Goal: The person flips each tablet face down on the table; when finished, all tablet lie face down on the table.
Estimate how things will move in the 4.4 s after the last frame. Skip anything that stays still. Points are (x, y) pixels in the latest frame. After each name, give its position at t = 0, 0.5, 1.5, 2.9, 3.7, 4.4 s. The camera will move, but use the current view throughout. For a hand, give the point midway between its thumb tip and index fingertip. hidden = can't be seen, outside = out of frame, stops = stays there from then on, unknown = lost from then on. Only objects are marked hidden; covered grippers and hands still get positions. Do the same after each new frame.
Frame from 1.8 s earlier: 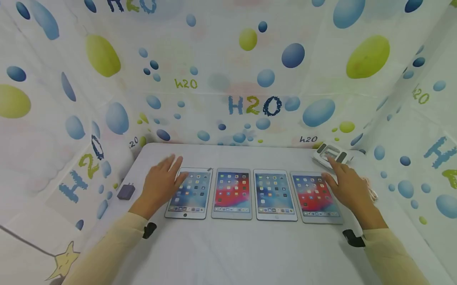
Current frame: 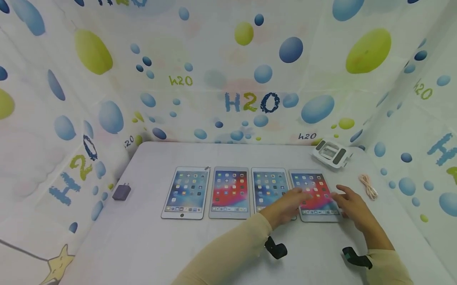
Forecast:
gold tablet with red wallpaper: (313, 194) (317, 190) (303, 175) (314, 192) stops
left hand: (302, 193) (305, 192) (304, 189) (297, 194) (263, 185) (254, 189)
right hand: (328, 190) (329, 182) (301, 186) (316, 194) (315, 197) (287, 184)

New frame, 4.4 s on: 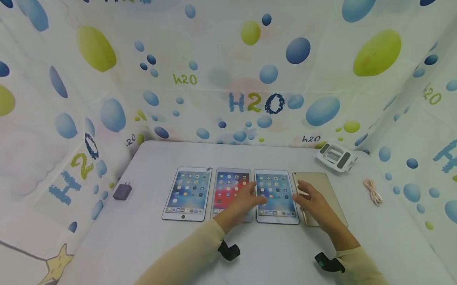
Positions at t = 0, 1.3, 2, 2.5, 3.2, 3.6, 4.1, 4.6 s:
gold tablet with blue wallpaper: (276, 196) (271, 187) (264, 182) (268, 181) (273, 190) (275, 193) stops
left hand: (256, 191) (263, 182) (260, 179) (254, 179) (252, 191) (253, 195) (257, 196) (261, 198)
right hand: (290, 187) (278, 183) (260, 184) (266, 192) (273, 200) (275, 201) (273, 207) (274, 210)

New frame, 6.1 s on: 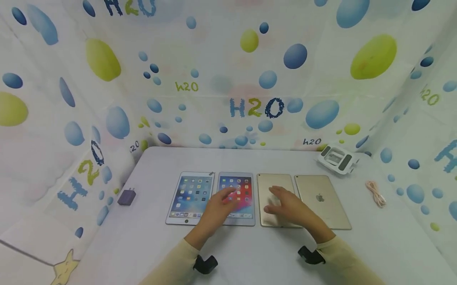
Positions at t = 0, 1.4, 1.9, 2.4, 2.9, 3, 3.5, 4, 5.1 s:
gold tablet with red wallpaper: (235, 198) (235, 198) (232, 189) (230, 184) (231, 182) (232, 181) (235, 185) (236, 191) (235, 197)
left hand: (232, 195) (224, 196) (233, 190) (230, 186) (221, 181) (218, 182) (215, 187) (214, 198) (219, 212)
right hand: (262, 199) (245, 193) (238, 191) (228, 191) (222, 196) (223, 198) (236, 199) (235, 207) (235, 217)

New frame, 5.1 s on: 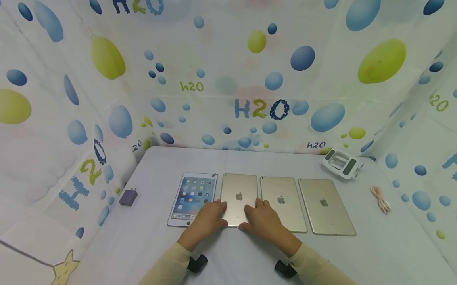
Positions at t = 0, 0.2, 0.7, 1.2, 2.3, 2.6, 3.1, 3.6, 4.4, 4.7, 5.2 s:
gold tablet with blue wallpaper and black home button: (193, 199) (193, 199) (193, 199) (193, 199) (196, 198) (194, 194) (189, 189) (189, 184) (193, 189) (194, 190) (195, 193)
left hand: (222, 214) (222, 215) (221, 213) (179, 197) (184, 200) (186, 198) (184, 194) (183, 188) (174, 191) (178, 195) (179, 197)
right hand: (238, 219) (239, 221) (239, 217) (216, 196) (205, 192) (198, 190) (187, 191) (181, 188) (198, 189) (200, 192) (201, 195)

